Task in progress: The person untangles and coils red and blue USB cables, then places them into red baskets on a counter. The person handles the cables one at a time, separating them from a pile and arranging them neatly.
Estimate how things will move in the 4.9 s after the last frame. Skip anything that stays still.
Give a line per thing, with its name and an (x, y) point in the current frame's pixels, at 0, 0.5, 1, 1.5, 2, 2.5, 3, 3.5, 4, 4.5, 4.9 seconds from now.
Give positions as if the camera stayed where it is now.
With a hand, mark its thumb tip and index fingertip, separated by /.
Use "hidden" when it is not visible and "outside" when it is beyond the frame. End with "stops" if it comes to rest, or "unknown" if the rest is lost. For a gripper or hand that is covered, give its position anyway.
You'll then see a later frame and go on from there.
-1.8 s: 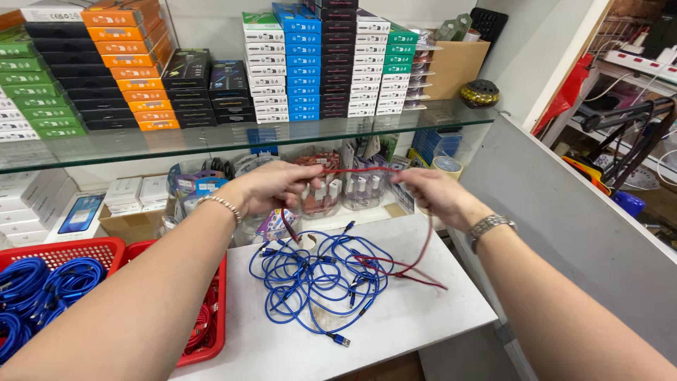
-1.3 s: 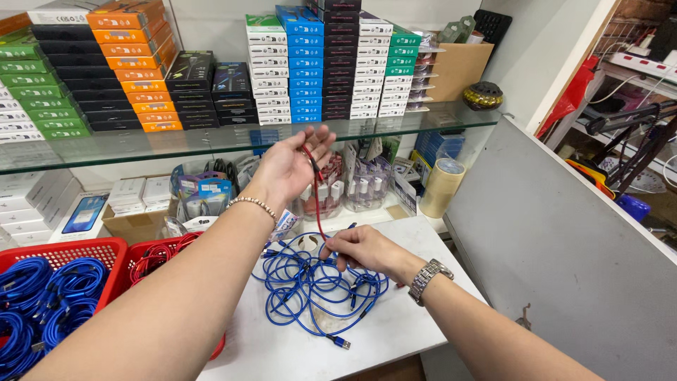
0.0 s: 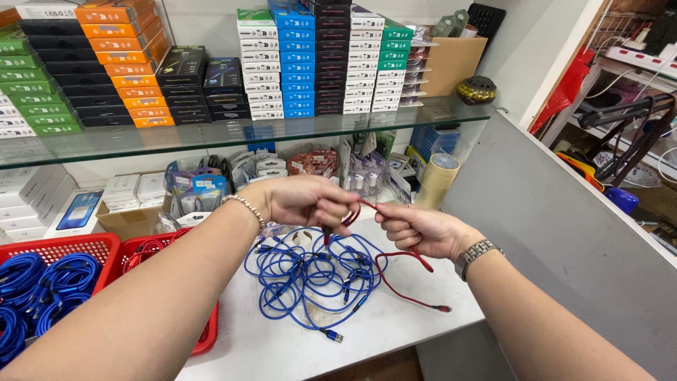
red USB cable: (360, 210) (341, 189) (342, 212) (350, 197) (332, 255) (327, 213) (333, 238) (348, 230) (359, 216) (363, 211) (320, 235)
left hand: (354, 191)/(344, 205) (280, 143)/(283, 137) (312, 200)/(300, 207) (334, 155)/(345, 159) (340, 244)/(330, 267) (326, 179)/(336, 189) (340, 213)/(340, 233) (352, 227)/(354, 223) (349, 213)/(352, 213) (353, 211)/(356, 209) (313, 234)/(314, 228)
right hand: (383, 203)/(382, 219) (379, 235)/(371, 245) (375, 215)/(369, 228) (366, 227)/(357, 236) (356, 241)/(360, 242) (332, 248)/(319, 254) (349, 222)/(345, 213) (361, 212)/(350, 217) (378, 211)/(373, 209) (384, 209)/(365, 210) (332, 230)/(317, 218)

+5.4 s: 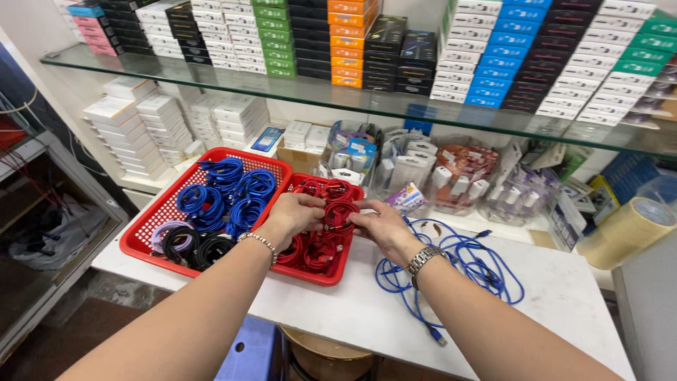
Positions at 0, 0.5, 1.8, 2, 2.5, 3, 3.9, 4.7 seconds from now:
red USB cable: (340, 216) (303, 190) (344, 198) stops
blue USB cable: hidden hidden (461, 272) (457, 268) (514, 221) (529, 204) (517, 203) (486, 186)
left hand: (322, 213)/(325, 206) (286, 188)/(292, 180) (446, 250)/(448, 253) (454, 260)/(453, 263) (501, 232)/(515, 206) (479, 193)/(480, 198) (502, 191)/(503, 209) (377, 152)/(388, 149)
right hand: (352, 217)/(353, 207) (308, 189)/(313, 179) (499, 273)/(499, 271) (492, 295)/(512, 292) (532, 219)/(511, 222) (600, 235)/(592, 239) (508, 246)/(508, 239) (622, 234)/(621, 245)

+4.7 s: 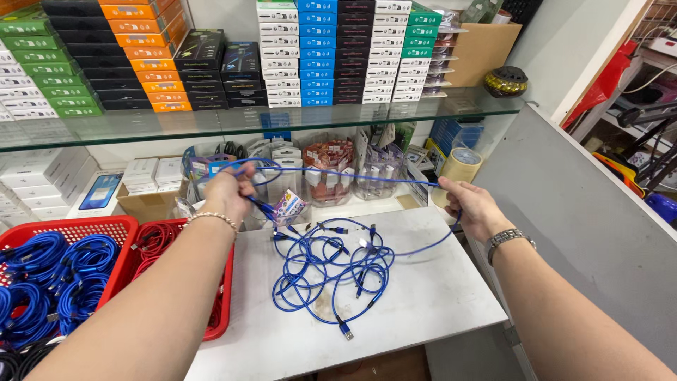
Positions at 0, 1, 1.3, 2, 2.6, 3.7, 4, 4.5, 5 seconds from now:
blue USB cable: (338, 174) (349, 205) (370, 173) (343, 206) (374, 167) (369, 170) (331, 183) (378, 186) (345, 188)
left hand: (231, 170)/(241, 164) (368, 200)/(373, 194) (313, 167)/(318, 185) (229, 165)/(243, 169) (346, 172)/(356, 189) (352, 142)/(376, 151) (346, 147)/(357, 159) (373, 154)/(380, 163) (352, 187)/(347, 199)
right hand: (441, 182)/(443, 191) (385, 198)/(371, 209) (426, 185)/(410, 193) (435, 244)/(435, 257) (413, 156)/(404, 165) (407, 191)/(401, 194) (336, 236)/(321, 250) (404, 186)/(398, 192) (371, 208)/(355, 219)

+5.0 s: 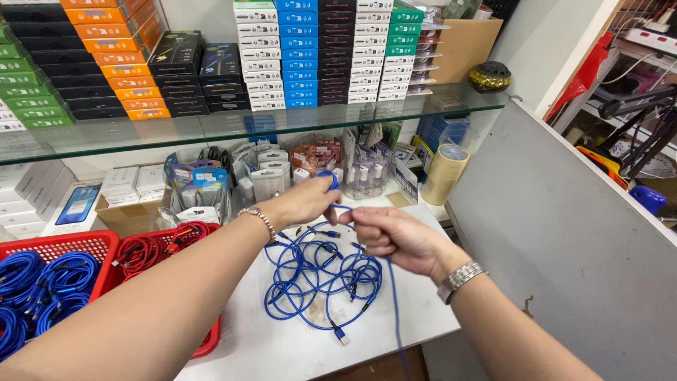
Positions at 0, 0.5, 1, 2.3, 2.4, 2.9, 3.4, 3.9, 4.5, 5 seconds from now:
blue USB cable: (332, 190) (352, 176) (333, 208) (330, 170) (327, 178) (347, 203) (370, 194) (373, 190) (322, 203) (221, 218)
left hand: (340, 189)/(336, 201) (341, 132)/(356, 139) (347, 188)/(345, 219) (354, 168)/(357, 182) (351, 180)/(341, 189) (365, 181)/(365, 205) (370, 183)/(370, 192) (375, 178)/(374, 187) (306, 192)/(307, 199) (181, 221)/(180, 220)
right hand: (360, 210)/(344, 222) (365, 205)/(350, 207) (387, 177)/(377, 185) (331, 231)/(320, 233) (334, 219)/(325, 221) (366, 199)/(364, 190) (384, 180)/(375, 183) (391, 183)/(383, 182) (335, 197)/(331, 194) (216, 214)/(228, 205)

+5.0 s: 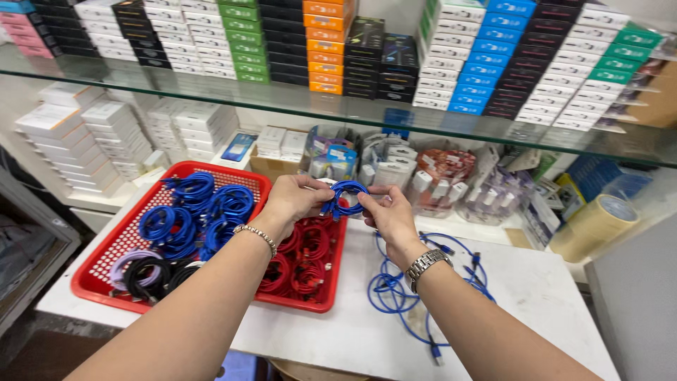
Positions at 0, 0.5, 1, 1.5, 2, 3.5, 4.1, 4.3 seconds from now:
blue USB cable: (346, 198) (229, 191) (180, 220) (163, 225) stops
blue USB cable: (455, 270) (455, 270) (455, 270) (455, 270) (455, 270) (553, 200) outside outside
left hand: (331, 193)/(328, 192) (194, 187)/(192, 186) (135, 219)/(132, 214) (189, 185)/(185, 180) (318, 191)/(316, 189) (451, 244)/(433, 228) (484, 263)/(494, 209) (509, 281)/(520, 261)
right hand: (360, 196)/(369, 191) (221, 180)/(232, 176) (167, 212)/(176, 198) (198, 185)/(201, 182) (326, 195)/(324, 195) (534, 203)/(518, 199) outside/(665, 201) outside

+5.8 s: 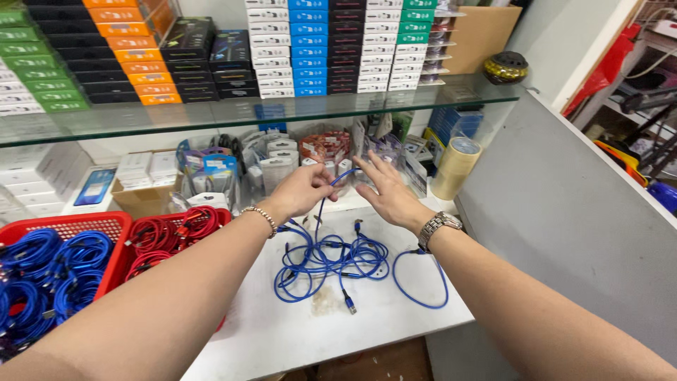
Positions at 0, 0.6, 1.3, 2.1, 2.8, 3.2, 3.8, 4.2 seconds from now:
blue USB cable: (347, 175) (359, 199) (336, 178) (329, 174) (309, 200) (344, 170) (335, 174) (322, 171)
left hand: (329, 190)/(330, 186) (328, 218)/(332, 227) (310, 196)/(314, 207) (299, 149)/(308, 160) (316, 168)/(318, 178) (329, 141)/(342, 154) (334, 164)/(339, 188) (336, 139)/(345, 148)
right hand: (358, 188)/(356, 162) (377, 186)/(373, 164) (389, 161)/(391, 164) (357, 196)/(349, 204) (325, 203)/(314, 220) (382, 163)/(379, 171) (384, 155)/(379, 165) (328, 218)/(313, 226)

